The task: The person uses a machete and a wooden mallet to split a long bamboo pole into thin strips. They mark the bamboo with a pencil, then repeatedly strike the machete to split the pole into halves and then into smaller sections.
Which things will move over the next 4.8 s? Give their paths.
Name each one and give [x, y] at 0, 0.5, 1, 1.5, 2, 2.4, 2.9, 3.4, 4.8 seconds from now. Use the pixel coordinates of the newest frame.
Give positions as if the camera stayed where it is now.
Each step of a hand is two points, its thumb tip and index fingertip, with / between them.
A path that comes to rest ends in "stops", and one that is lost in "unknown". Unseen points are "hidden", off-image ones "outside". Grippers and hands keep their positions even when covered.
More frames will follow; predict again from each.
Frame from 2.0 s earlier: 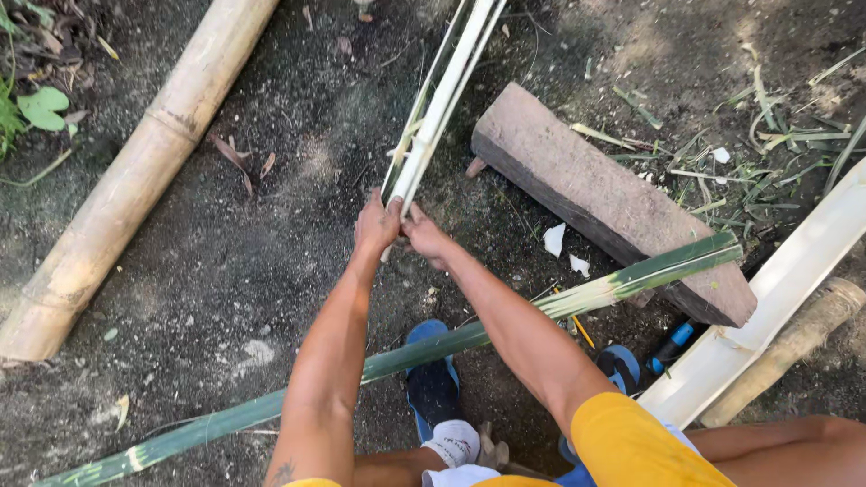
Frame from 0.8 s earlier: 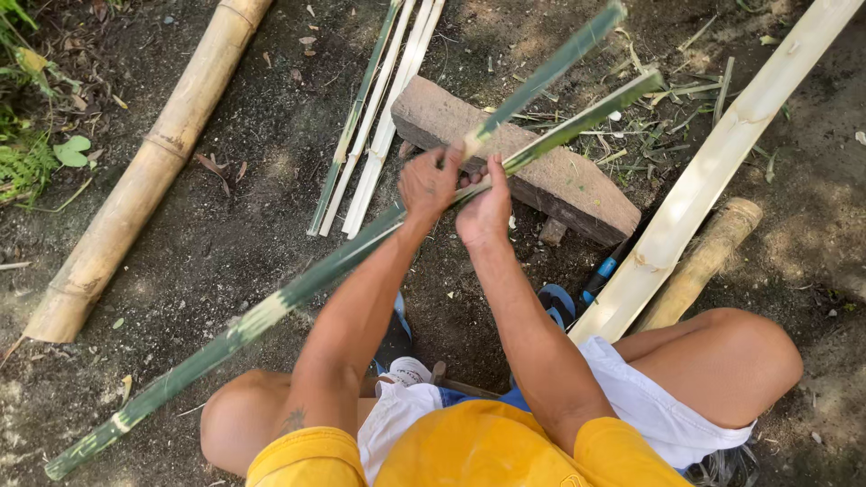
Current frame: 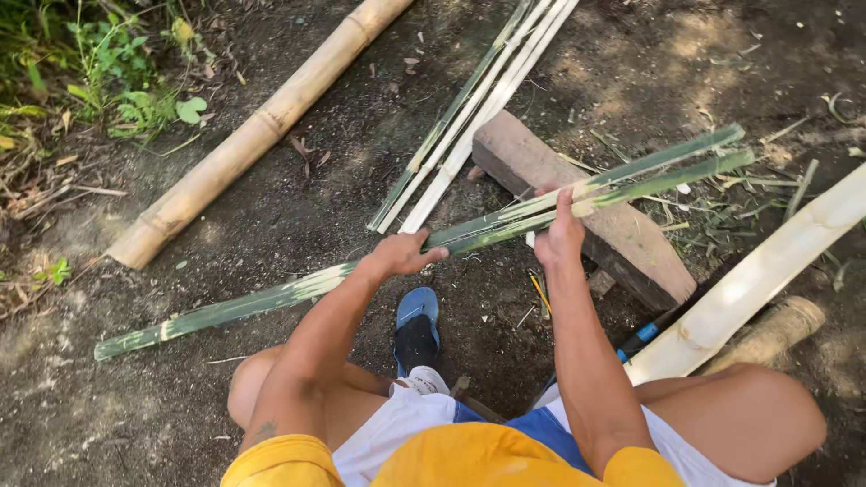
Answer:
long green bamboo strip: [430, 246] [556, 177] [505, 72] [205, 36] [515, 233] [498, 232] [445, 198] [528, 137] [471, 140]
thin pale bamboo strip: hidden hidden [628, 158] [592, 288] [612, 174] [493, 244] [451, 208] [528, 149] [503, 131]
wide half-split bamboo pole: [798, 241] [798, 241] [798, 241] [798, 241] [798, 241] [798, 241] [798, 241] [798, 241] [800, 267]
left hand: [449, 254]/[429, 231] [524, 192]/[501, 204] [477, 153]/[454, 170] [325, 88]/[316, 97] [493, 245]/[463, 223] [474, 261]/[467, 235] [426, 202]/[441, 194] [519, 297]/[506, 248] [662, 374]/[670, 369]
right hand: [569, 190]/[548, 184] [592, 161]/[576, 154] [545, 174]/[523, 199] [590, 240]/[579, 258] [534, 224]/[510, 229] [524, 226]/[492, 224] [578, 226]/[598, 199] [505, 147]/[514, 149] [677, 374]/[712, 373]

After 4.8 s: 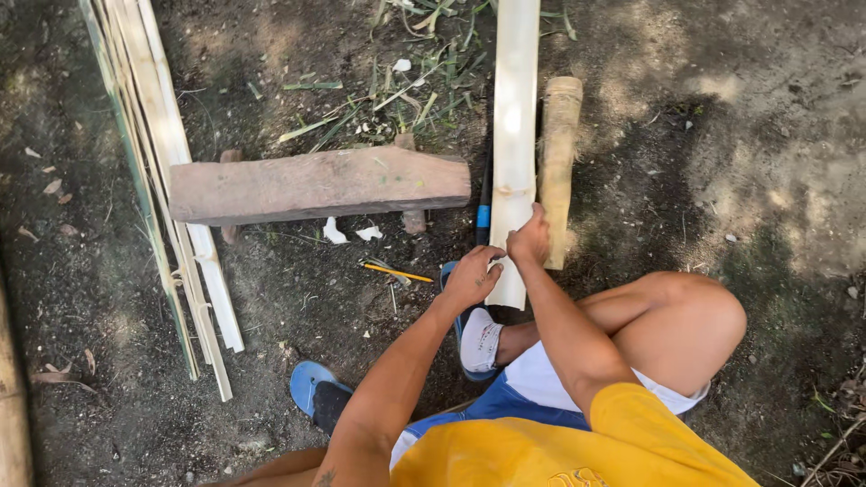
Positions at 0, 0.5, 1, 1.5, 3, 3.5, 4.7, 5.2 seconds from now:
wide half-split bamboo pole: [517, 74] [464, 70] [300, 259] [190, 355] [254, 479] outside outside outside
left hand: [500, 267]/[503, 254] [486, 189]/[469, 160] [318, 284]/[315, 268] [294, 324]/[271, 300] [308, 360]/[272, 326] [252, 351]/[248, 346] [293, 266]/[241, 236] [272, 293]/[196, 238]
right hand: [518, 230]/[538, 206] [464, 181]/[470, 177] [361, 304]/[355, 307] [291, 245]/[291, 247] [360, 224]/[350, 225] [363, 195]/[349, 209] [320, 228]/[320, 225] [290, 266]/[301, 263]

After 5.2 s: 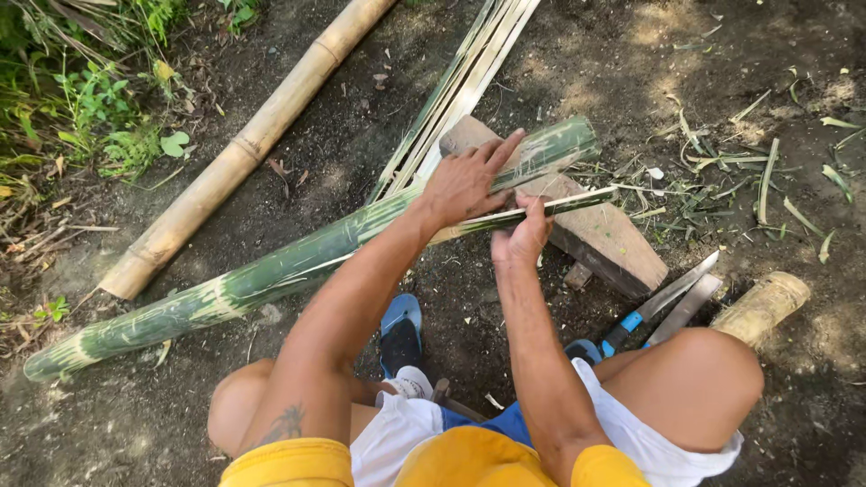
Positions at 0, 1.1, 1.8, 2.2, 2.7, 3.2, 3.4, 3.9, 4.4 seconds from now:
wide half-split bamboo pole: [325, 250] [314, 252] [309, 264] [294, 268] [311, 268] [294, 219] [189, 116] [304, 255] [325, 246]
long pale bamboo slat: [447, 233] [411, 249] [260, 334] [314, 311] [315, 275] stops
narrow pale bamboo slat: hidden hidden hidden hidden hidden [366, 268] [327, 329] [322, 332] [314, 336]
left hand: [506, 198]/[513, 127] [476, 192]/[500, 131] [515, 198]/[545, 125] [479, 225]/[480, 152] [518, 188]/[493, 171] [453, 125]/[461, 102] [357, 0]/outside [516, 194]/[511, 160] [539, 103]/[512, 103]
right hand: [523, 195]/[530, 201] [531, 219]/[534, 221] [467, 245]/[460, 240] [620, 204]/[602, 201] [543, 176]/[531, 173] [533, 215]/[539, 227] [553, 269]/[551, 276] [599, 208]/[606, 216] [603, 191]/[579, 214]

